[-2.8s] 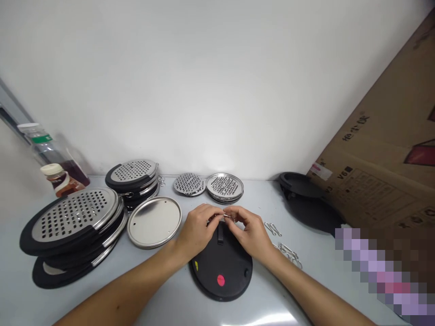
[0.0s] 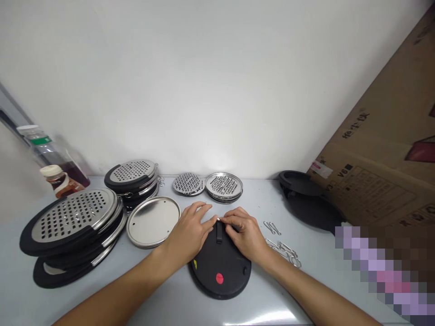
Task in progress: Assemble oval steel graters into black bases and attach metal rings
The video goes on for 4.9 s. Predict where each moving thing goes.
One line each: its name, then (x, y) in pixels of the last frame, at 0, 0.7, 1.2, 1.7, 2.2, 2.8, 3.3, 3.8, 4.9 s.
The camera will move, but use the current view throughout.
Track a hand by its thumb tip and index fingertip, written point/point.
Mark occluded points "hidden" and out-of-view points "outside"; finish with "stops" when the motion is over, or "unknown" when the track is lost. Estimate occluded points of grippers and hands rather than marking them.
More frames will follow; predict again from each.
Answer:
steel grater in black base with pink sticker: (220, 259) (220, 258) (220, 258) (220, 259) (223, 259) (229, 277) (235, 281) (215, 273) (149, 157)
metal ring with clip: (220, 219) (219, 219) (219, 219) (222, 221) (233, 218) (228, 225) (232, 231) (222, 216) hidden
left hand: (209, 226)/(220, 219) (208, 227)/(220, 219) (210, 228)/(222, 223) (209, 228)/(222, 222) (212, 225)/(221, 212) (229, 228)/(234, 229) (230, 229)/(234, 231) unknown
right hand: (228, 223)/(217, 223) (229, 224)/(218, 223) (228, 224)/(219, 226) (230, 224)/(224, 227) (234, 220)/(228, 215) (231, 224)/(231, 224) (231, 229)/(221, 224) (229, 233)/(231, 238) (244, 205)/(241, 219)

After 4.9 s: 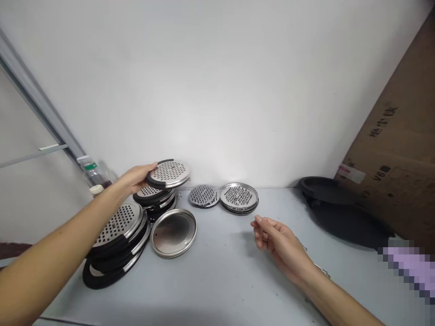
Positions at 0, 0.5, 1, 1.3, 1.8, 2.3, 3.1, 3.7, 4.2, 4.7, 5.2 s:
steel grater in black base with pink sticker: (168, 173) (155, 180) stops
plain steel plate: (174, 232) (174, 232) (174, 232) (175, 225) (175, 218) (174, 211) (242, 263) (245, 266) stops
small perforated steel disc: (204, 195) (204, 195) (204, 195) (204, 195) (204, 195) (204, 195) (204, 195) (205, 194) (205, 193) (204, 193) (234, 255)
left hand: (161, 166)/(162, 169) (148, 176)/(144, 181) (171, 198)/(167, 199) (190, 247)/(186, 248) unknown
right hand: (257, 216)/(256, 230) (251, 221)/(254, 236) (250, 222)/(251, 234) (251, 220)/(252, 232) (251, 220)/(253, 230) (253, 219)/(254, 228) (255, 235)/(248, 235) (254, 234)/(248, 232) (255, 231)/(249, 229) stops

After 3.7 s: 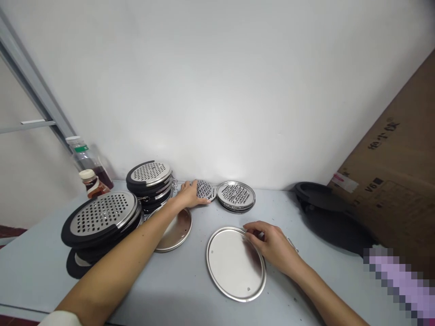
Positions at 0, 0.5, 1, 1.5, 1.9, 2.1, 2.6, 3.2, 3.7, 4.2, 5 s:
small perforated steel disc: (202, 189) (202, 189) (201, 188) (228, 253) (232, 258) (232, 258) (233, 264) (239, 268) (233, 263) stops
perforated steel grater lid: (236, 194) (236, 194) (236, 194) (236, 194) (236, 194) (236, 194) (236, 194) (236, 194) (236, 194) (236, 194) (244, 186)
left hand: (210, 203)/(197, 181) (211, 200)/(199, 178) (210, 200)/(201, 176) (228, 292)/(240, 250) (233, 300)/(243, 251) (233, 300)/(243, 251) (240, 296)/(248, 259) (247, 301)/(257, 255) (222, 285)/(232, 234) (214, 294)/(229, 236) (211, 291)/(225, 232)
right hand: (250, 233)/(243, 231) (251, 230)/(244, 228) (251, 231)/(245, 227) (252, 230)/(246, 227) (251, 230)/(246, 227) (251, 235)/(244, 233) (252, 236)/(243, 236) (252, 236)/(242, 237) (253, 231)/(246, 230) (257, 213)/(249, 207) (267, 199)/(268, 192)

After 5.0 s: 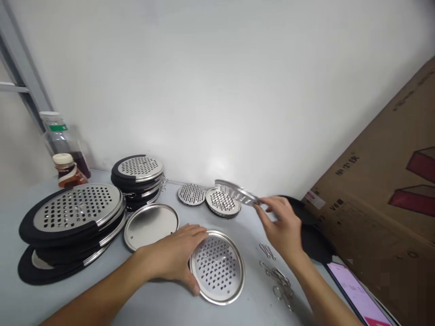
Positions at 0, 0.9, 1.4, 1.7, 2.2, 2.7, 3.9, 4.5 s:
perforated steel grater lid: (237, 192) (221, 254) (217, 260) (216, 258) (215, 257) stops
black base with white sticker: (294, 206) (294, 206) (294, 206) (294, 206) (294, 206) (294, 206) (293, 206) (282, 230)
left hand: (197, 295)/(214, 235) (203, 271)/(204, 228) (201, 275)/(202, 234) (199, 271)/(202, 231) (195, 281)/(205, 242) (191, 276)/(205, 241) stops
right hand: (259, 207)/(260, 200) (238, 238)/(234, 230) (232, 244)/(231, 237) (232, 252)/(232, 236) (233, 303)/(227, 239) (234, 307)/(227, 239) (282, 202)/(286, 200) (315, 227)/(302, 220)

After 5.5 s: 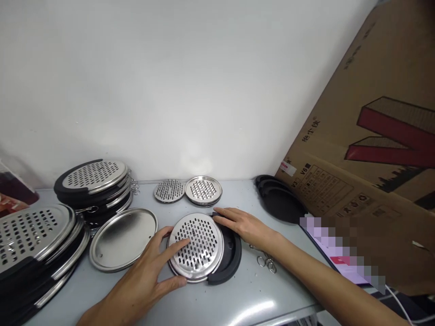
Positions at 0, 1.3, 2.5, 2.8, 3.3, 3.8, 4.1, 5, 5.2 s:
plain steel plate: (196, 249) (198, 248) (201, 249) (202, 249) (205, 233) hidden hidden hidden hidden
perforated steel grater lid: (196, 244) (198, 243) (201, 245) (202, 245) (204, 228) hidden hidden hidden hidden
black base with white sticker: (222, 251) (211, 249) (209, 249) (209, 249) (216, 235) (201, 255) (200, 257) (199, 254) (199, 254)
small metal clip: hidden hidden hidden hidden hidden hidden (250, 229) (252, 218) (252, 216)
left hand: (175, 272)/(185, 240) (183, 269)/(185, 232) (181, 270)/(183, 226) (187, 271)/(187, 228) (183, 265)/(176, 219) (183, 294)/(192, 238) (181, 296)/(193, 244) (220, 262)/(230, 255) (264, 270)/(263, 265)
right hand: (228, 226)/(211, 220) (235, 264)/(218, 216) (232, 271)/(218, 214) (230, 276)/(216, 217) (229, 247)/(220, 220) (224, 243)/(232, 253) (236, 229)/(240, 238) (259, 227)/(250, 217) (256, 225)/(250, 215)

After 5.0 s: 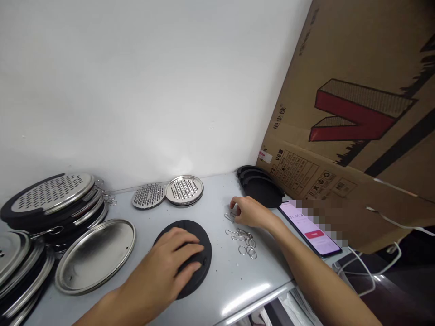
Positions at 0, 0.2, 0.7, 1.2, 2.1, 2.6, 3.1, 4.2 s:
small metal ring: hidden hidden (239, 238) (179, 226) hidden hidden (156, 233) (166, 232)
small metal clip: (232, 210) (232, 209) (236, 210) (246, 217) hidden hidden hidden (167, 230)
left hand: (196, 261)/(207, 251) (242, 259)/(242, 255) (232, 247)/(236, 250) (178, 227)/(180, 229) unknown
right hand: (239, 218)/(231, 210) (238, 217)/(232, 208) (238, 212)/(237, 213) (253, 214)/(245, 214) (135, 307)/outside unknown

